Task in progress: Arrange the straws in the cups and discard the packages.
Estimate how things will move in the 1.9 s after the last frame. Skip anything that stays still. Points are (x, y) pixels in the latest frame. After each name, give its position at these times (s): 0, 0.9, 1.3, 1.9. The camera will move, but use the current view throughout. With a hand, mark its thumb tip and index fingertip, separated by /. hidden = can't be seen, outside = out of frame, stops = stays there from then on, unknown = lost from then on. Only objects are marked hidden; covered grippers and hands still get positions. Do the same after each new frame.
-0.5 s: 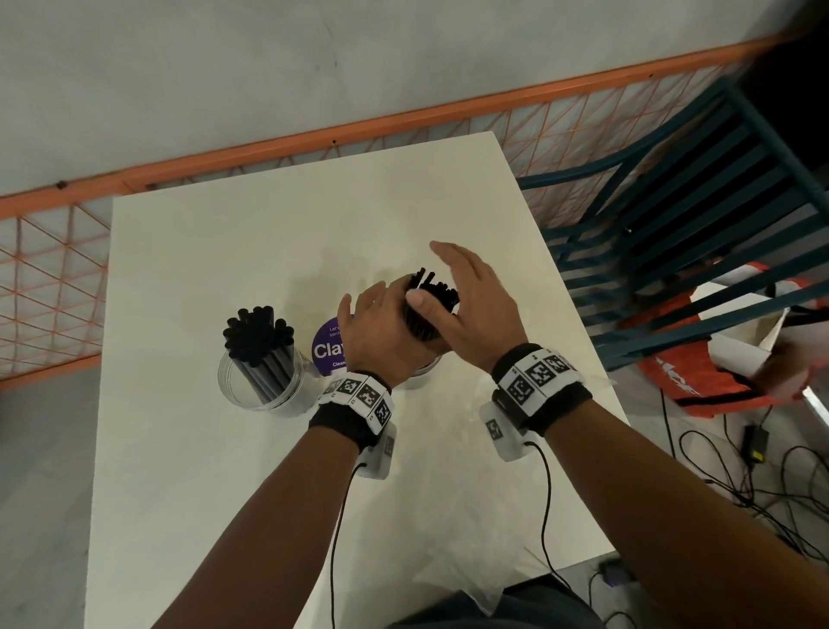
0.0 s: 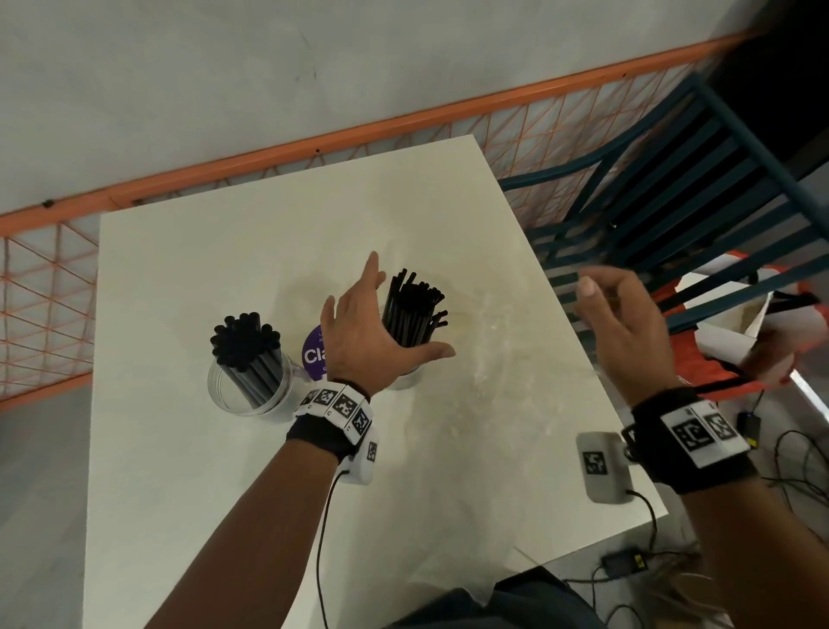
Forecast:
clear plastic straw wrapper: (490, 460) (472, 465) (453, 496) (657, 588)
left hand: (452, 344)/(370, 257) (466, 468)/(466, 445) (449, 468)/(459, 433) (612, 605)/(616, 571)
right hand: (586, 280)/(579, 279) (452, 463)/(451, 420) (446, 503)/(475, 438) (615, 563)/(602, 528)

